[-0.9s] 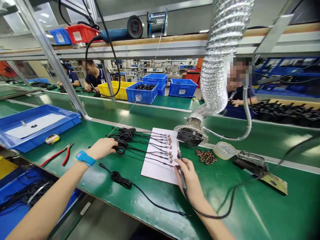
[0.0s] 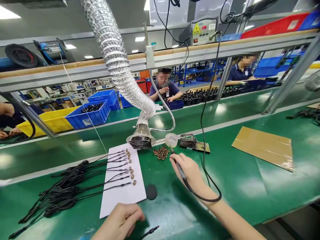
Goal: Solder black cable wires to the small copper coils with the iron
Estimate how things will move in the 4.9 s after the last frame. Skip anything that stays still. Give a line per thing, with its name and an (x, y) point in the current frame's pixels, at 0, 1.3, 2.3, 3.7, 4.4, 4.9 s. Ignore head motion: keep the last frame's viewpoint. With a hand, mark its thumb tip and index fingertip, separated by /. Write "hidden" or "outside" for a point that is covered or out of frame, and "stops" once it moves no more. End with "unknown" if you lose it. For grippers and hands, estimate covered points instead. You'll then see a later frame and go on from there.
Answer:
soldering iron: (181, 171) (188, 160) (189, 160) stops
small copper coil: hidden (160, 163) (154, 186) (153, 190) stops
left hand: (143, 207)/(141, 223) (160, 165)/(161, 165) (155, 189)/(155, 190) (151, 179)/(147, 190) (150, 187)/(150, 193) (150, 193)/(150, 198)
right hand: (172, 160)/(170, 159) (182, 151)/(179, 150) stops

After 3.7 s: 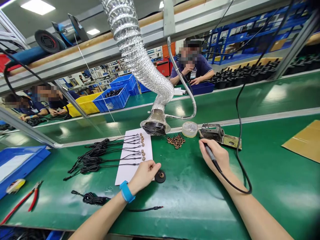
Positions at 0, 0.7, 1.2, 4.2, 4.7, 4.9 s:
soldering iron: (210, 154) (210, 153) (211, 154) (157, 179) (163, 180) (166, 181)
small copper coil: (161, 175) (160, 176) (161, 175) hidden hidden (154, 174)
left hand: (161, 165)/(156, 173) (159, 171)/(158, 176) (159, 177)/(157, 181) (152, 178)/(152, 176) (154, 179)/(157, 183) (152, 178)/(156, 183)
right hand: (201, 144)/(200, 142) (200, 144)/(200, 142) (201, 144)/(200, 142) (153, 186)/(148, 178) (157, 179)/(154, 170) (160, 179)/(158, 172)

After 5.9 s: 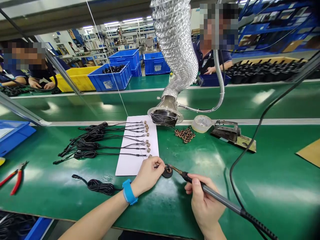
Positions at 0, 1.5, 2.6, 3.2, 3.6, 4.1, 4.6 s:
soldering iron: (202, 187) (202, 187) (207, 190) (185, 175) (173, 168) (175, 173) (208, 200)
right hand: (194, 180)/(189, 177) (191, 180)/(186, 178) (197, 181)/(192, 178) (178, 170)/(174, 161) (170, 165)/(164, 155) (171, 169)/(167, 158) (198, 187)/(190, 184)

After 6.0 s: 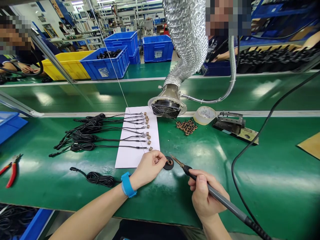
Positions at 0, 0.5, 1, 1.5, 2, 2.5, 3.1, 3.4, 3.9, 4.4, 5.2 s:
soldering iron: (210, 190) (187, 167) (178, 168) (178, 172) (212, 196) (207, 200) (208, 199) (210, 201) (213, 198) (211, 201) (211, 200)
right hand: (199, 176)/(191, 171) (177, 164)/(177, 152) (173, 164)/(169, 153) (173, 166)/(169, 155) (199, 182)/(196, 177) (196, 187)/(191, 184) (196, 187)/(191, 184) (200, 188)/(193, 184) (203, 186)/(197, 182) (200, 187)/(194, 184) (201, 188)/(193, 184)

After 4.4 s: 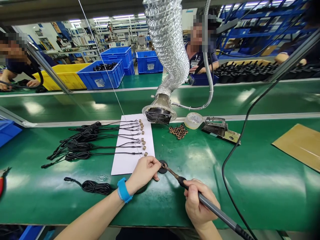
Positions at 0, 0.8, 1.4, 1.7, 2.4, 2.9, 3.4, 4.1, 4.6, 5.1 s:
soldering iron: (201, 197) (201, 197) (202, 196) (201, 196) (201, 195) (202, 196) (203, 195) (202, 192) (194, 187) (176, 170)
right hand: (191, 186)/(186, 183) (191, 186)/(185, 184) (194, 186)/(188, 183) (191, 186)/(186, 184) (192, 186)/(187, 183) (194, 186)/(188, 183) (194, 185)/(188, 182) (191, 182)/(186, 178) (182, 174)/(180, 168) (173, 171)/(171, 156)

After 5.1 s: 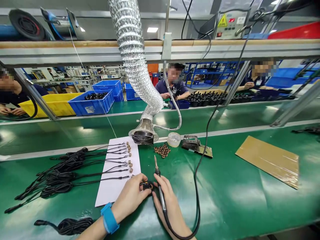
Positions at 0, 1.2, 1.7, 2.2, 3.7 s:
soldering iron: (161, 189) (172, 190) (173, 192) (172, 191) (132, 185)
bundled black cable: (74, 226) (76, 222) (76, 222) (76, 222) (48, 194)
small copper coil: (150, 186) (159, 184) (161, 185) (160, 186) (128, 184)
left hand: (150, 189)/(148, 186) (155, 187)/(156, 187) (157, 190)/(157, 192) (158, 189)/(154, 191) (47, 199)/(50, 194)
right hand: (158, 191)/(155, 175) (162, 186)/(165, 177) (163, 190)/(165, 181) (163, 189)/(165, 181) (130, 185)/(126, 175)

